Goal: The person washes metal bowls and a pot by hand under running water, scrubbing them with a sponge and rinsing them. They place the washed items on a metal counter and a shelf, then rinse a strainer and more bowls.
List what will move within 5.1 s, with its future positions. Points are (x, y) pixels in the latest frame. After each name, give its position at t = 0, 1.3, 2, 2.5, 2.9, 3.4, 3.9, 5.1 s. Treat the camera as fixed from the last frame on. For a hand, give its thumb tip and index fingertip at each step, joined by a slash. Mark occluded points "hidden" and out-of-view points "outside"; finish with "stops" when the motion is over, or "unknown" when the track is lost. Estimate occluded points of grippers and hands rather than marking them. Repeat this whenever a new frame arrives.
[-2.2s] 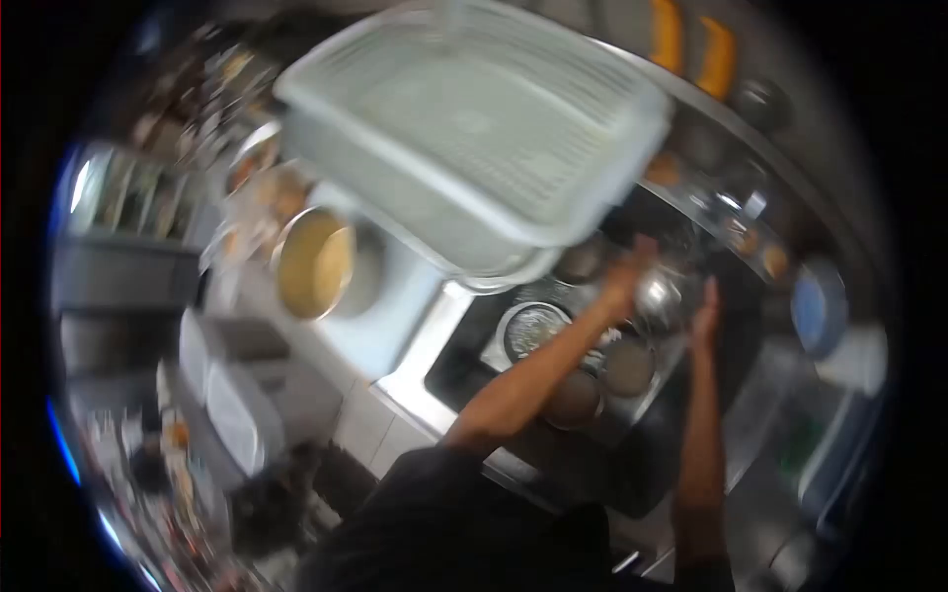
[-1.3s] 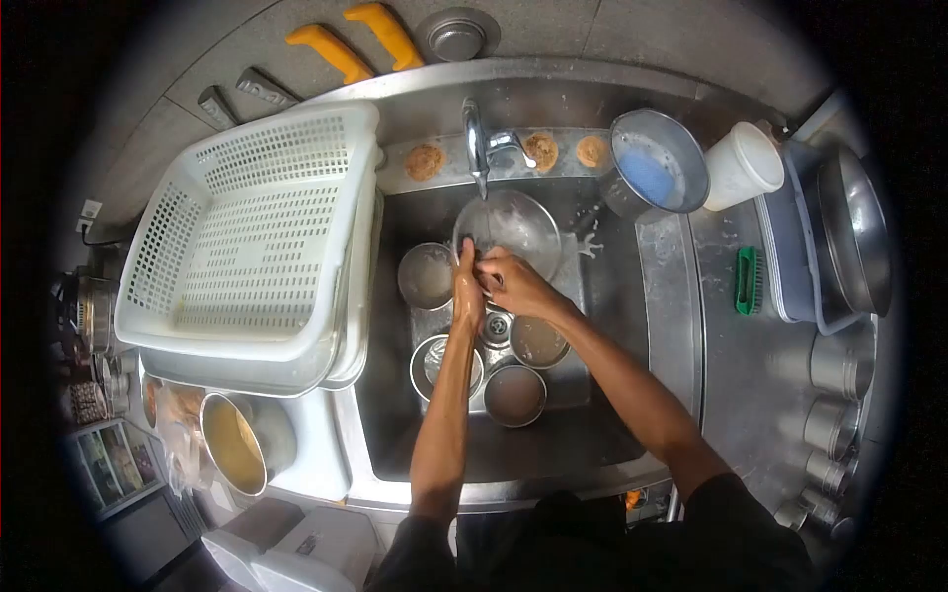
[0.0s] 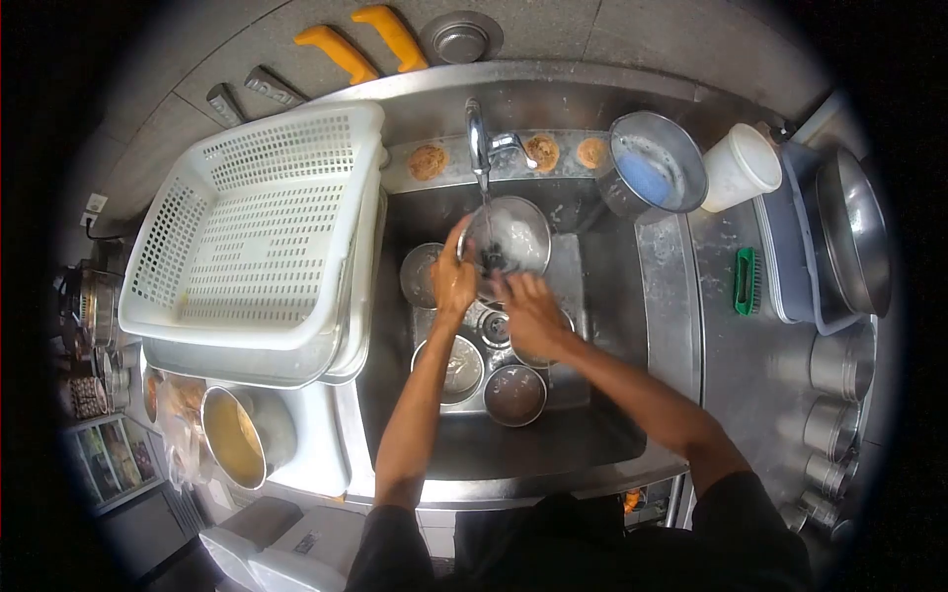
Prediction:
shallow steel bowl: (505, 241) (536, 292) (565, 389) stops
small cylindrical steel pot: (515, 395) (515, 395) (504, 383) (490, 284) (490, 258) (504, 280) (497, 253) (513, 239)
left hand: (475, 244)/(472, 223) (554, 346)/(557, 325) (518, 408)/(524, 395) (453, 223)/(462, 257) (431, 234)/(463, 245) (461, 258)/(483, 264) (452, 265)/(458, 265) (485, 249)/(471, 227)
right hand: (517, 310)/(507, 276) (557, 302)/(568, 289) (596, 405)/(604, 383) (482, 260)/(482, 238) (523, 207)/(509, 206) (492, 236)/(487, 238) (542, 228)/(518, 230) (495, 254)/(493, 232)

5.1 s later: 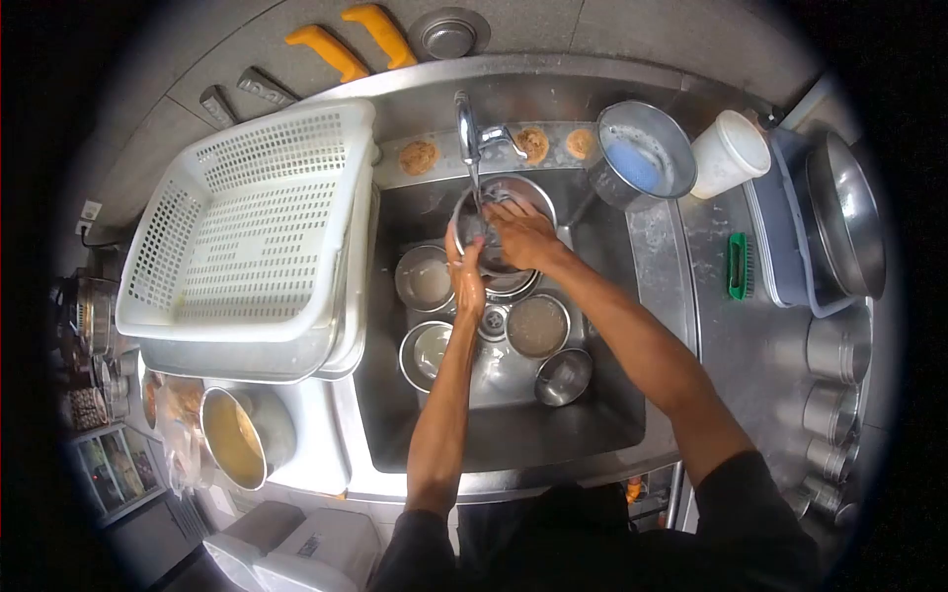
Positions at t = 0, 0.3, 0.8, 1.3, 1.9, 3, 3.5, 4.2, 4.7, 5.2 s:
small cylindrical steel pot: (504, 223) (509, 246) (508, 238) (516, 229) (487, 217) (495, 241) (504, 222) hidden hidden hidden
dark scouring sponge: hidden hidden hidden hidden hidden (598, 401) (625, 431) hidden hidden hidden
left hand: (477, 238)/(463, 218) (475, 236)/(460, 211) (495, 221)/(476, 188) (492, 229)/(461, 202) (437, 198)/(469, 206) (485, 206)/(479, 211) (514, 182)/(495, 170) (731, 443)/(739, 423) (727, 477)/(731, 461) (748, 424)/(741, 412)
right hand: (487, 243)/(485, 222) (480, 271)/(463, 253) (512, 288)/(504, 251) (496, 277)/(497, 270) (536, 215)/(528, 227) (584, 411)/(594, 388) (617, 436)/(620, 424) (630, 457)/(631, 454) (613, 467)/(615, 465) (601, 444)/(610, 436)

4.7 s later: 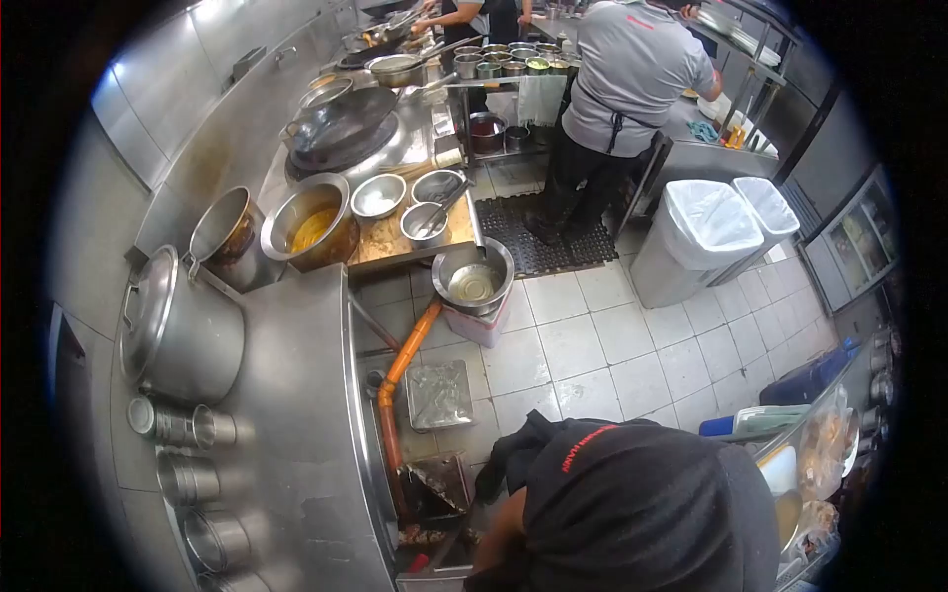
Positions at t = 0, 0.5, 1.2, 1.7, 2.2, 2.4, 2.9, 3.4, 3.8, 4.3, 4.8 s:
left hand: (351, 574)/(346, 573) outside (141, 485)/(134, 482) outside (532, 579)/(537, 577) outside outside outside outside outside outside
right hand: (478, 585)/(471, 577) outside outside outside outside outside outside outside outside outside outside

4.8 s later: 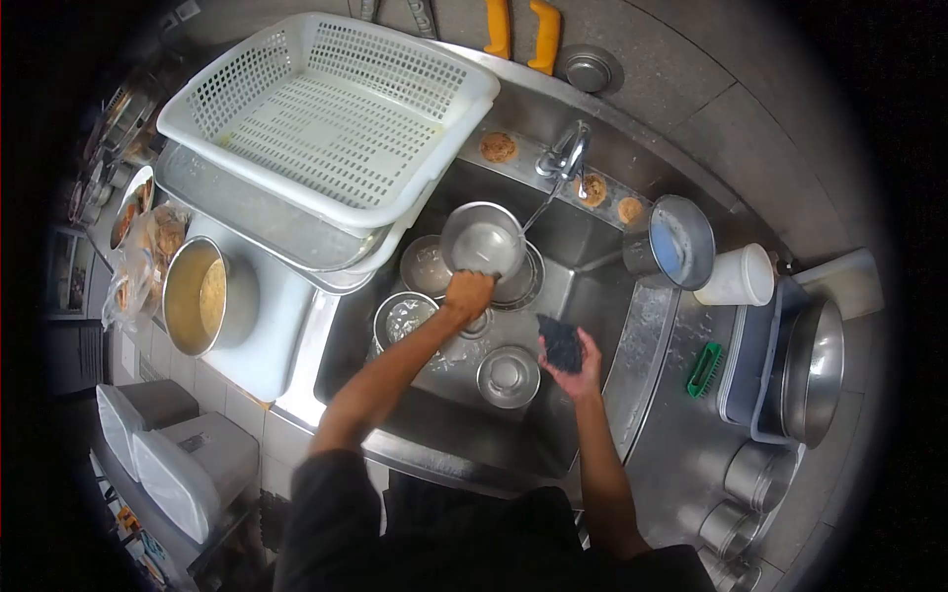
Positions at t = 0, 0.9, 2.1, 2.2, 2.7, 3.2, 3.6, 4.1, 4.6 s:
small cylindrical steel pot: (483, 243) (529, 256) (520, 257) (502, 246) (476, 238) (520, 263) (557, 262) (513, 244) (538, 271)
dark scouring sponge: (560, 343) (555, 376) (558, 370) (564, 375) (617, 296) (659, 223) (619, 240) (551, 270) hidden
left hand: (495, 291)/(492, 290) (537, 257)/(533, 252) (510, 291)/(520, 284) (498, 282)/(506, 272) (477, 224)/(477, 222) (528, 229)/(517, 238) (529, 198)/(540, 238) (494, 248)/(519, 256) (488, 227)/(509, 238)
right hand: (581, 332)/(561, 325) (563, 367)/(556, 359) (560, 371)/(562, 360) (567, 373)/(569, 362) (578, 342)/(579, 330) (661, 232)/(661, 217) (538, 267)/(539, 238) (543, 275)/(561, 259) (588, 274)/(566, 262)

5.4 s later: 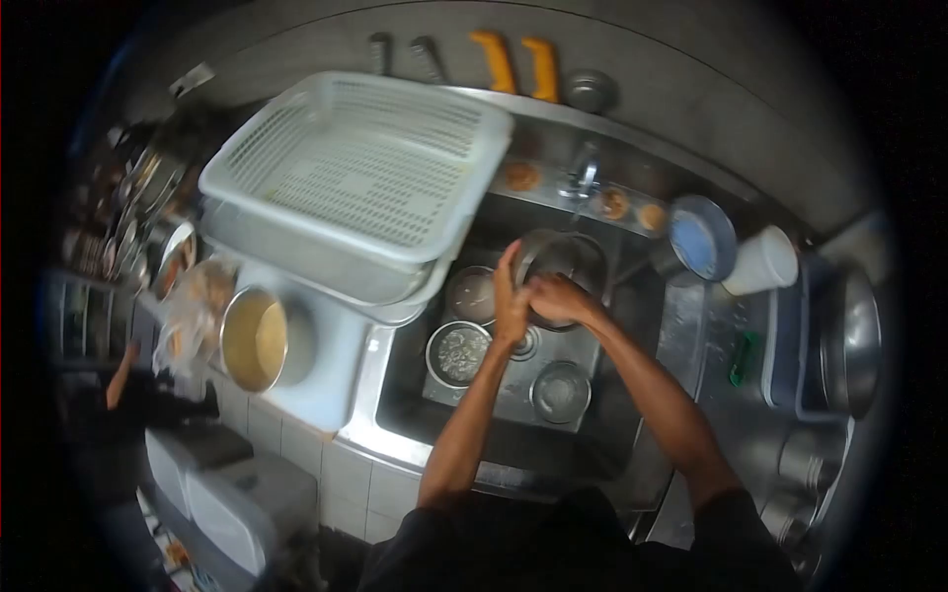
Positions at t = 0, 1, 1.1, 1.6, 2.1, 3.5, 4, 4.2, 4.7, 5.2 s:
small cylindrical steel pot: (563, 274) (576, 273) (580, 248) (564, 249) (585, 245) (559, 273) (578, 293) (582, 319) (827, 563) (809, 574)
dark scouring sponge: hidden (570, 305) (571, 311) (576, 338) (581, 361) (608, 450) (614, 462) (612, 463) (611, 458) (610, 454)
left hand: (533, 284)/(515, 243) (562, 265)/(555, 226) (562, 250)/(536, 209) (519, 249)/(532, 274) (590, 272)/(585, 260) (560, 242)/(562, 241) (584, 268)/(572, 261) (608, 277)/(603, 278) (827, 555)/(830, 552) (791, 580)/(808, 581)
right hand: (528, 294)/(528, 297) (575, 321)/(565, 300) (577, 309)/(569, 288) (571, 258)/(561, 253) (582, 357)/(589, 370) (604, 444)/(609, 447) (608, 457)/(615, 454) (605, 462)/(607, 460) (603, 463)/(609, 451) (588, 459)/(592, 454)

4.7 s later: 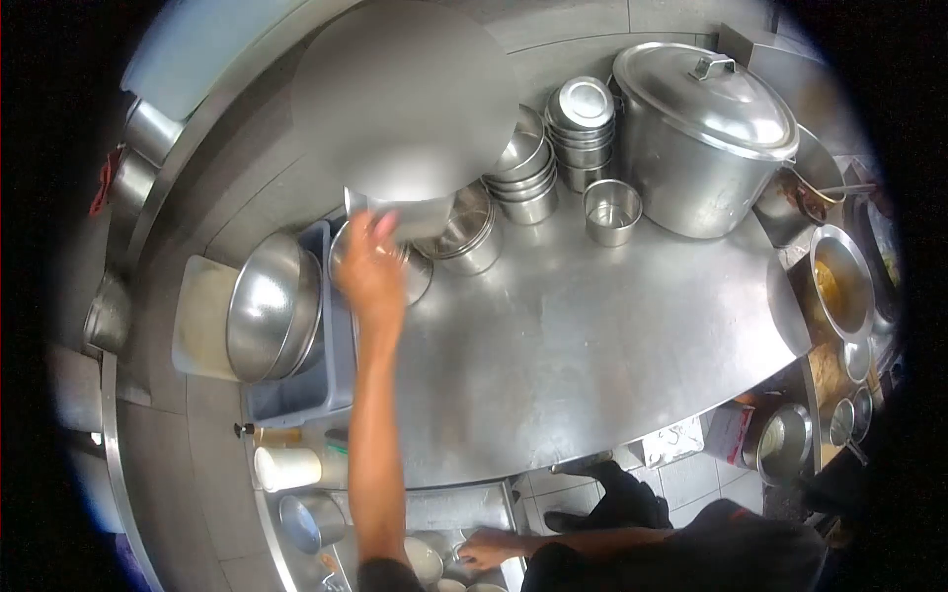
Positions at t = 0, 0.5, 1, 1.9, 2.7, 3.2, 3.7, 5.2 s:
small cylindrical steel pot: (403, 200) (489, 131) hidden hidden hidden hidden hidden hidden
small cylindrical steel pot: outside outside outside (497, 584) (379, 586) outside (401, 583) outside
dark scouring sponge: (464, 558) (463, 557) (461, 557) (425, 562) hidden hidden hidden (376, 588)
left hand: (386, 232)/(382, 223) (513, 163)/(501, 117) (393, 567)/(392, 566) (507, 574)/(501, 574) outside outside (382, 585)/(383, 582) outside
right hand: (468, 567)/(463, 556) (478, 566)/(477, 557) (459, 562)/(458, 553) (416, 559)/(420, 555) (346, 584)/(365, 579) outside (388, 574)/(395, 571) outside/(373, 584)

